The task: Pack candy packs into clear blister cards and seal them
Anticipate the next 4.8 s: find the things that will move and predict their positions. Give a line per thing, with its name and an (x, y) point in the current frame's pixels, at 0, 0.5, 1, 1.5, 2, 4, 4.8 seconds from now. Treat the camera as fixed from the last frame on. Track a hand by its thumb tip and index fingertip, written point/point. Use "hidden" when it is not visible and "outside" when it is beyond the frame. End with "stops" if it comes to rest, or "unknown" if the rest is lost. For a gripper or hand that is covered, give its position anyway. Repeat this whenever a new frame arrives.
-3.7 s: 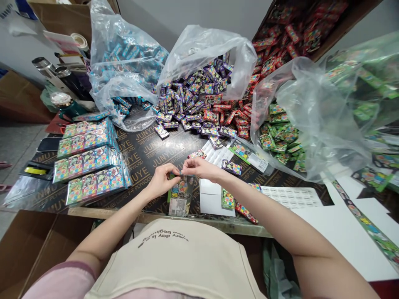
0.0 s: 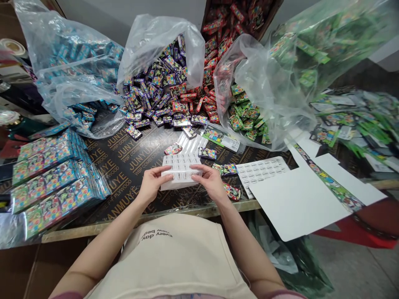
white label sheet: (181, 171) (181, 185) (180, 185) (175, 189) (172, 194) (204, 178) (204, 178)
left hand: (174, 177)/(171, 168) (169, 173)/(165, 176) (168, 175)/(165, 176) (169, 179)/(168, 182) (167, 179)/(165, 185) (161, 179)/(165, 178) (156, 179)/(151, 161)
right hand: (190, 176)/(190, 168) (193, 172)/(194, 177) (191, 175)/(193, 177) (177, 177)/(179, 182) (173, 179)/(171, 173) unknown

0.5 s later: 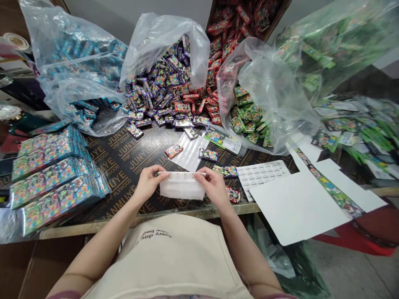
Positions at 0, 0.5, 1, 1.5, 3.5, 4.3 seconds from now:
white label sheet: (181, 185) (180, 186) (176, 189) (172, 194) (205, 179) (205, 179)
left hand: (170, 173)/(166, 176) (169, 176)/(165, 176) (170, 180)/(168, 183) (168, 180)/(165, 185) (161, 179)/(165, 178) (156, 179)/(152, 161)
right hand: (194, 173)/(195, 179) (192, 176)/(193, 178) (178, 178)/(180, 182) (174, 179)/(172, 173) unknown

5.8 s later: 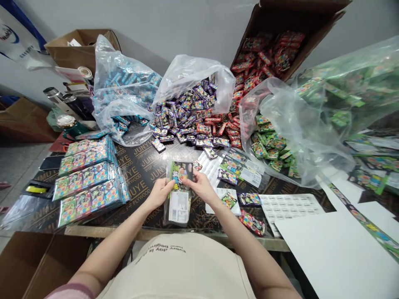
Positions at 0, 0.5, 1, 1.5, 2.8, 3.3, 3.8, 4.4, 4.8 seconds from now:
clear blister card with printed header: (180, 193) (186, 192) (182, 203) (183, 207) (164, 186) (162, 179) (164, 183) (161, 183) (156, 183)
blue candy pack: hidden hidden hidden hidden hidden hidden hidden (144, 135) (181, 152)
left hand: (175, 179)/(172, 190) (182, 193)/(182, 187) (175, 185)/(179, 186) (179, 192)/(179, 192) (153, 192)/(151, 181) (175, 193)/(176, 170) (176, 194)/(176, 174) (174, 196)/(175, 174) (176, 185)/(176, 172)
right hand: (181, 183)/(181, 178) (189, 193)/(188, 184) (191, 186)/(190, 183) (192, 191)/(188, 189) (170, 157)/(170, 150) (120, 130)/(121, 118) (114, 128)/(118, 118) (148, 139)/(141, 129) (179, 155)/(173, 147)

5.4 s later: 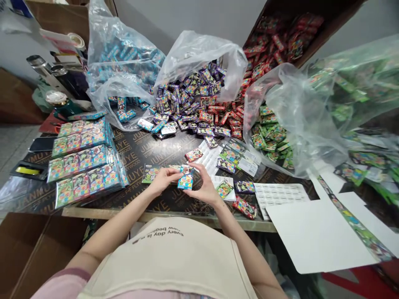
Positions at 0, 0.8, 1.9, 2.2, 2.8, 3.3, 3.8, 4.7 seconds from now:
clear blister card with printed header: (162, 175) (175, 173) (169, 183) (168, 183) (168, 183) (168, 183) (172, 182) (164, 178)
blue candy pack: (185, 178) (193, 175) hidden hidden hidden hidden hidden hidden
purple candy pack: hidden hidden hidden (173, 125) (173, 158) (201, 167) (195, 185) (217, 139)
left hand: (183, 174)/(183, 175) (176, 184)/(179, 155) (175, 177)/(173, 162) (176, 179)/(178, 171) (170, 156)/(168, 157) (185, 189)/(184, 168) (174, 194)/(182, 164) (177, 182)/(177, 165)
right hand: (187, 186)/(190, 164) (189, 186)/(197, 160) (173, 145)/(175, 129) (163, 139)/(167, 124) (184, 154)/(181, 157) (195, 176)/(202, 157) (192, 197)/(193, 171) (195, 160)/(203, 145)

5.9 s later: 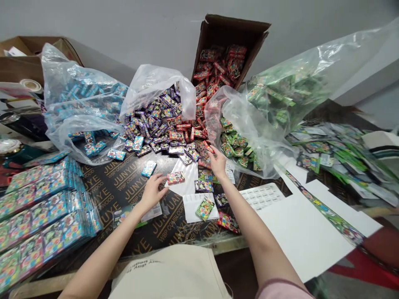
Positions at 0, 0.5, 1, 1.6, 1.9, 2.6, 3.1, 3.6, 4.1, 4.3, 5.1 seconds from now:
clear blister card with printed header: (137, 215) (137, 215) (137, 216) (146, 209) (142, 212) (140, 213) (144, 208) (151, 211) (152, 226) (152, 225) (159, 223)
red candy pack: (209, 149) (163, 191) (170, 202) (169, 204) hidden hidden hidden hidden hidden hidden hidden
purple candy pack: (203, 186) (203, 186) (203, 186) (203, 186) (203, 186) (167, 207) (175, 198) (157, 186) (159, 194) (159, 197) (163, 213)
left hand: (166, 187)/(167, 178) (163, 193)/(162, 195) (150, 224)/(152, 193) (155, 217)/(149, 186) (157, 214)/(156, 189) (163, 201)/(157, 208) (154, 219)/(156, 188) (152, 199)/(146, 183) (146, 198)/(147, 197) (147, 200)/(146, 197) (154, 251)/(167, 216)
right hand: (208, 151)/(208, 146) (164, 201)/(165, 177) (169, 214)/(170, 190) (170, 210)/(173, 190) (199, 186)/(212, 172) (171, 217)/(171, 192) (174, 208)/(176, 189) (167, 189)/(175, 172) (163, 194)/(165, 186) (162, 197)/(163, 191) (170, 194)/(170, 202)

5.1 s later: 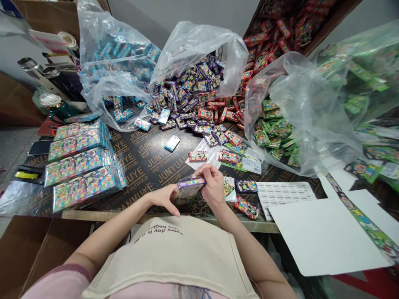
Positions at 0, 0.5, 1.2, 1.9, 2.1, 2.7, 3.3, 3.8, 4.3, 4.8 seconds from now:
clear blister card with printed header: (189, 189) (185, 184) (175, 193) (163, 184) (160, 180) (154, 178) (155, 178) (162, 180) (164, 175) (175, 190)
green candy pack: hidden hidden hidden hidden (283, 136) (181, 177) (183, 171) (186, 170) (178, 162) hidden
left hand: (181, 211)/(193, 186) (185, 201)/(186, 166) (178, 199)/(178, 178) (174, 189)/(175, 162) (174, 186)/(178, 165) (186, 175)/(188, 178) (163, 187)/(168, 160) (171, 189)/(172, 156) (175, 184)/(169, 154) (170, 166)/(175, 167)
right hand: (204, 165)/(200, 174) (206, 177)/(204, 177) (190, 185)/(191, 185) (267, 145)/(279, 142) (272, 138)/(278, 135) (183, 190)/(184, 163) (184, 182)/(185, 161) (188, 183)/(182, 155) (185, 173)/(188, 144) (186, 164)/(192, 154)

